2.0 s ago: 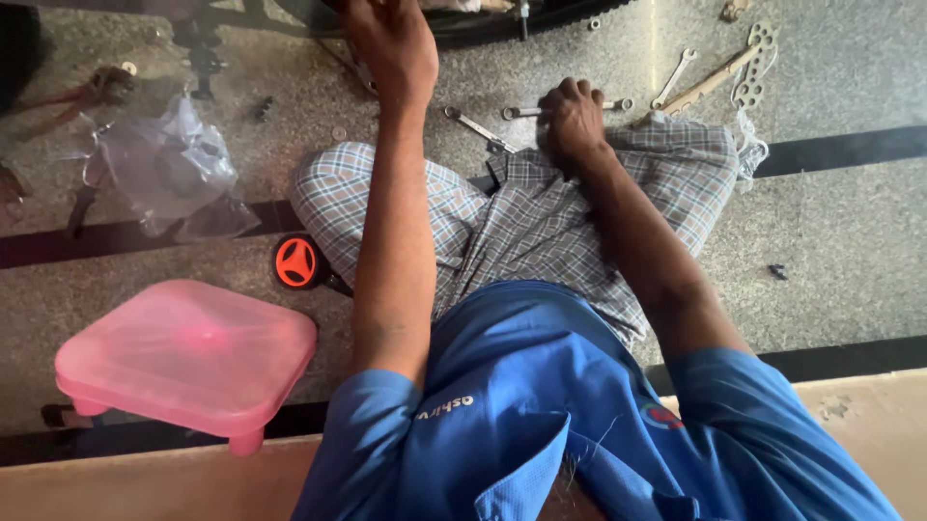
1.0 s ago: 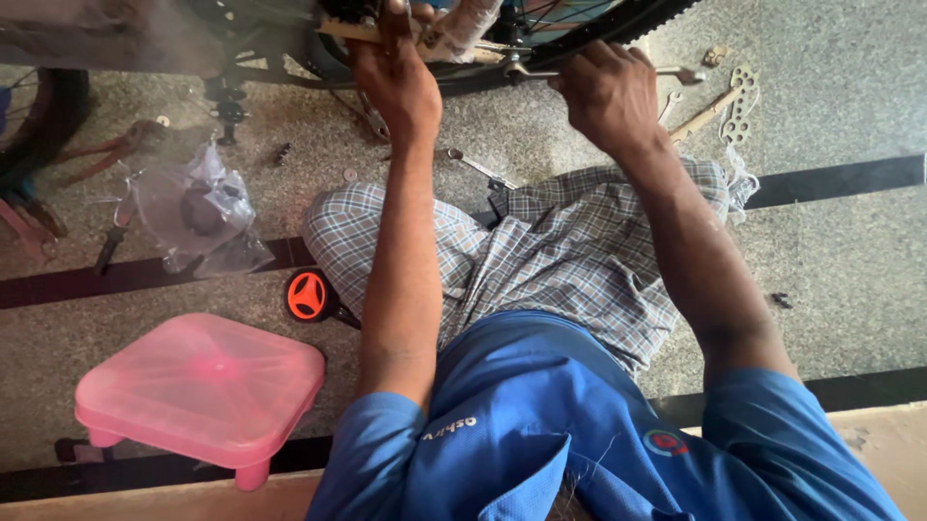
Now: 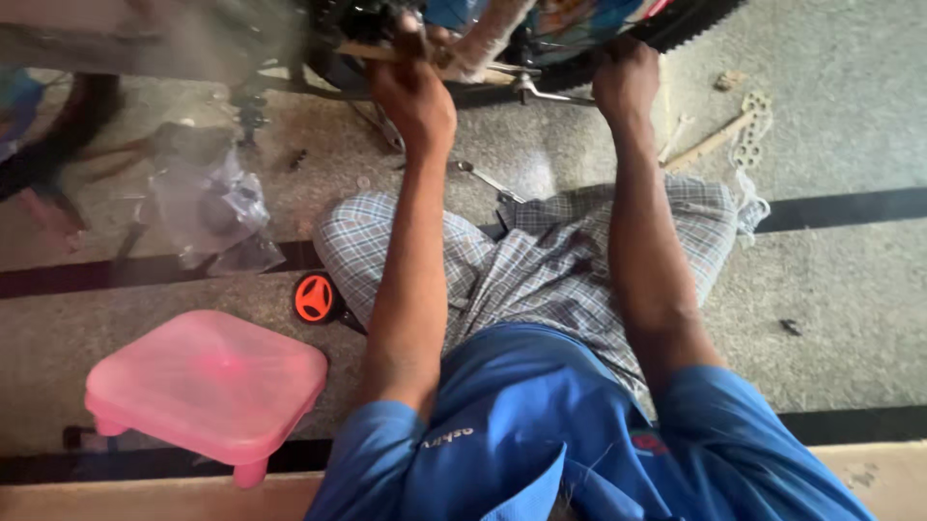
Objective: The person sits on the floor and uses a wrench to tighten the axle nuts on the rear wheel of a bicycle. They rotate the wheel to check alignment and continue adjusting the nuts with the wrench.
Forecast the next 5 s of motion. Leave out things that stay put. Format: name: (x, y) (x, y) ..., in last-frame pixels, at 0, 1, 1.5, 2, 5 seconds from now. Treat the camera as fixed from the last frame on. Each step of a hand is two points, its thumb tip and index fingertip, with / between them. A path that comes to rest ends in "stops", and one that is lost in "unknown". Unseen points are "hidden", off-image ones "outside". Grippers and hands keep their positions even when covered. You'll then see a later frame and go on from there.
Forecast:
long offset ring wrench: (588, 100) (627, 82) (604, 96) (605, 81) (557, 200)
right hand: (591, 52)/(591, 43) (688, 57)/(677, 60) (572, 87)/(584, 89) (567, 83)/(581, 68) (550, 89)/(548, 82)

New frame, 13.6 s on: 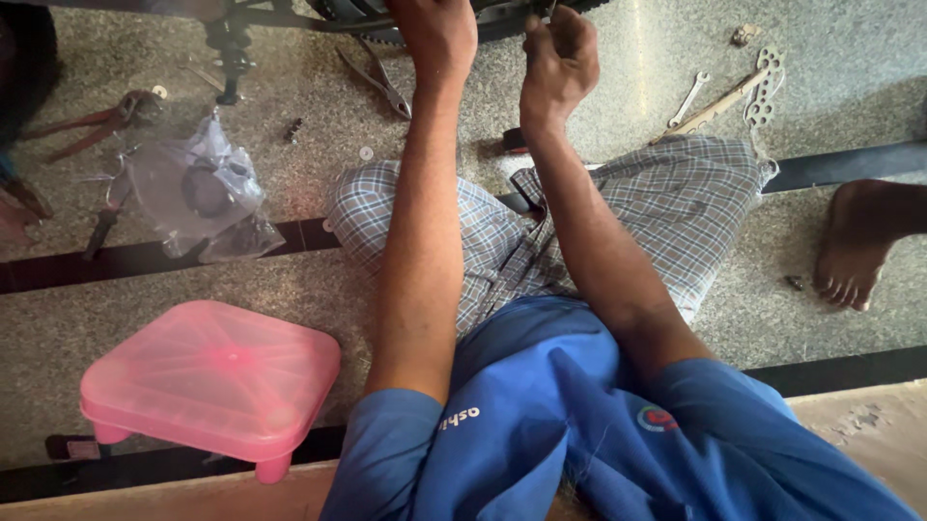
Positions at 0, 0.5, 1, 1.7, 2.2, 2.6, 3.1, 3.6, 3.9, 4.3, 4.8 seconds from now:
orange and black training wheel with bracket: (516, 140) (516, 140) (516, 140) (516, 140) (516, 140) (525, 140) (520, 138) (517, 139) (519, 138) (512, 143) (535, 133)
bicycle with black knobby tyres: (490, 12) (490, 12) (490, 12) (490, 12) (490, 12) (490, 12) (490, 12) (490, 12) outside outside (441, 13)
right hand: (540, 21)/(549, 13) (554, 10)/(541, 27) (582, 13)/(550, 23) (582, 15)/outside (591, 7)/outside (557, 16)/(550, 22) (557, 7)/(543, 29) (548, 24)/(528, 25) (546, 16)/(525, 22) (520, 34)/(513, 37) (565, 39)/(551, 57)

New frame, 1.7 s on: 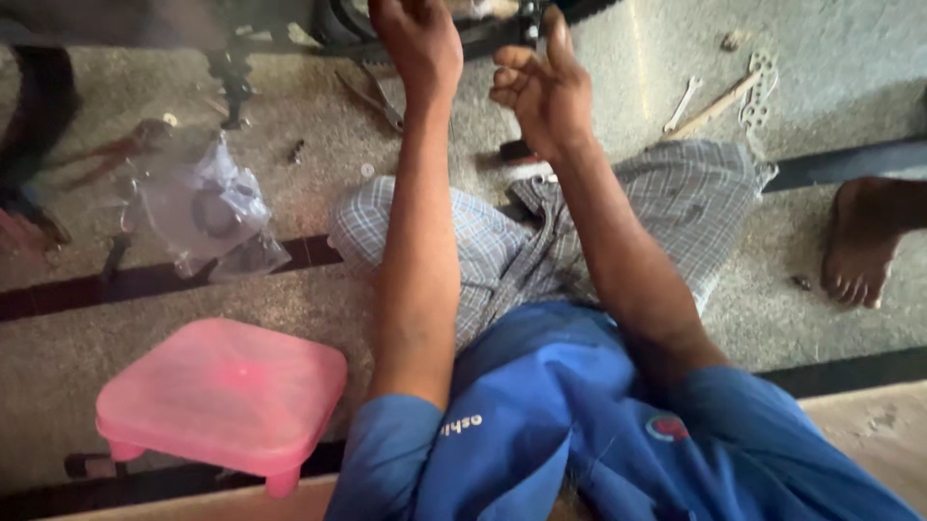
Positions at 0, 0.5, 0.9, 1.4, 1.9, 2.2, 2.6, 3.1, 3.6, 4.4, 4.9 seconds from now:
long offset ring wrench: (559, 177) (559, 177) (559, 177) (559, 177) (559, 177) (559, 177) (559, 177) (559, 177) (578, 181) (661, 13) (604, 50)
orange and black training wheel with bracket: (516, 151) (516, 151) (519, 154) (515, 153) (511, 153) (514, 152) (507, 157) (530, 147) (535, 147) stops
bicycle with black knobby tyres: (478, 17) (478, 17) (478, 17) (478, 17) (478, 17) (437, 12) (451, 23) (429, 39) (432, 30) (436, 14) (431, 6)
left hand: outside outside outside outside (521, 64)/(518, 43) (511, 42)/(506, 7) (516, 33)/(515, 1) (496, 36)/(491, 43) unknown
right hand: (566, 32)/(560, 10) (574, 24)/(555, 14) (543, 35)/(536, 41) (542, 26)/(530, 47) (535, 43)/(515, 44) (532, 35)/(513, 41) (508, 53)/(502, 56) (553, 56)/(541, 74) (568, 176)/(572, 172) (576, 53)/(571, 45) (557, 46)/(558, 38)

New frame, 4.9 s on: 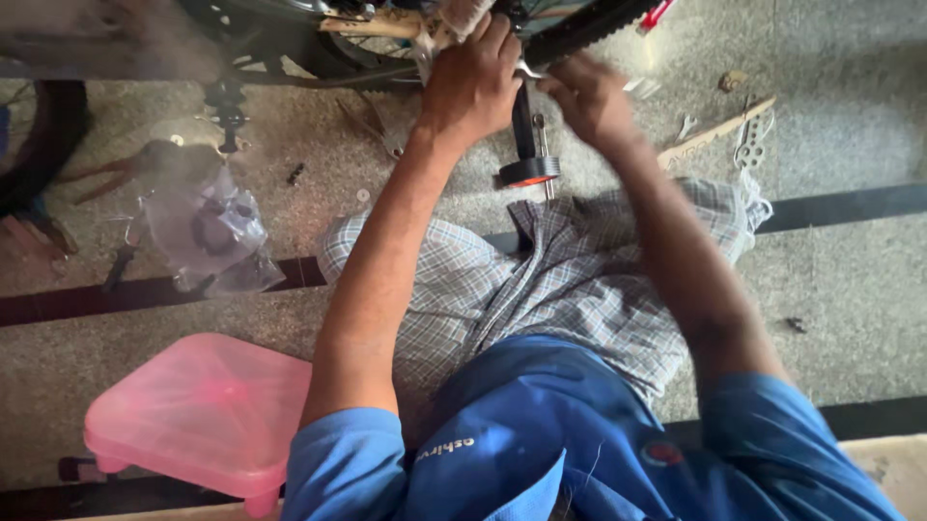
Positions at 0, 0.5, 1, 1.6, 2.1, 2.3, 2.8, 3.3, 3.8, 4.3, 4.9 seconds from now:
long offset ring wrench: (587, 81) (634, 40) (623, 45) (625, 39) (616, 73) (631, 48) (622, 37) (593, 96) (558, 99) (552, 95) (622, 49)
right hand: (541, 76)/(542, 70) (541, 77)/(548, 70) (543, 80)/(557, 74) (545, 75)/(553, 71) (535, 76)/(548, 65) (537, 70)/(550, 72) (537, 71)/(547, 67) (527, 86)/(538, 83) (522, 80)/(526, 80) (526, 73)/(529, 77) (528, 64)/(543, 57)

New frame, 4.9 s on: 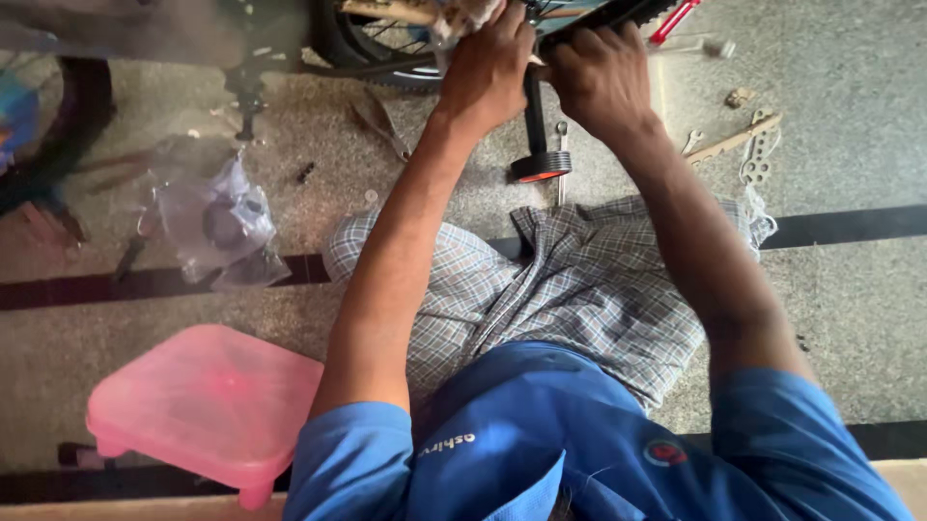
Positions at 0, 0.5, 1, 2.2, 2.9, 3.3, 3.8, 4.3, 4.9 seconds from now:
long offset ring wrench: (634, 54) (635, 69) (567, 103) (561, 103) (566, 93) (647, 10) (584, 114) (568, 94) (624, 62)
left hand: (523, 62)/(523, 43) (523, 54)/(528, 45) (528, 59)/(528, 49) (530, 57)/(529, 37) (534, 56)/(531, 42) (530, 50)/(533, 39) (525, 43)/(531, 30) (524, 66)/(529, 39) (526, 65)/(529, 42)
right hand: (540, 67)/(556, 62) (545, 85)/(562, 82) (537, 88)/(539, 92) (525, 83)/(541, 97) (534, 66)/(543, 85) (553, 62)/(566, 57) (534, 97)/(542, 100) (532, 68)/(540, 66) (542, 63)/(554, 67)

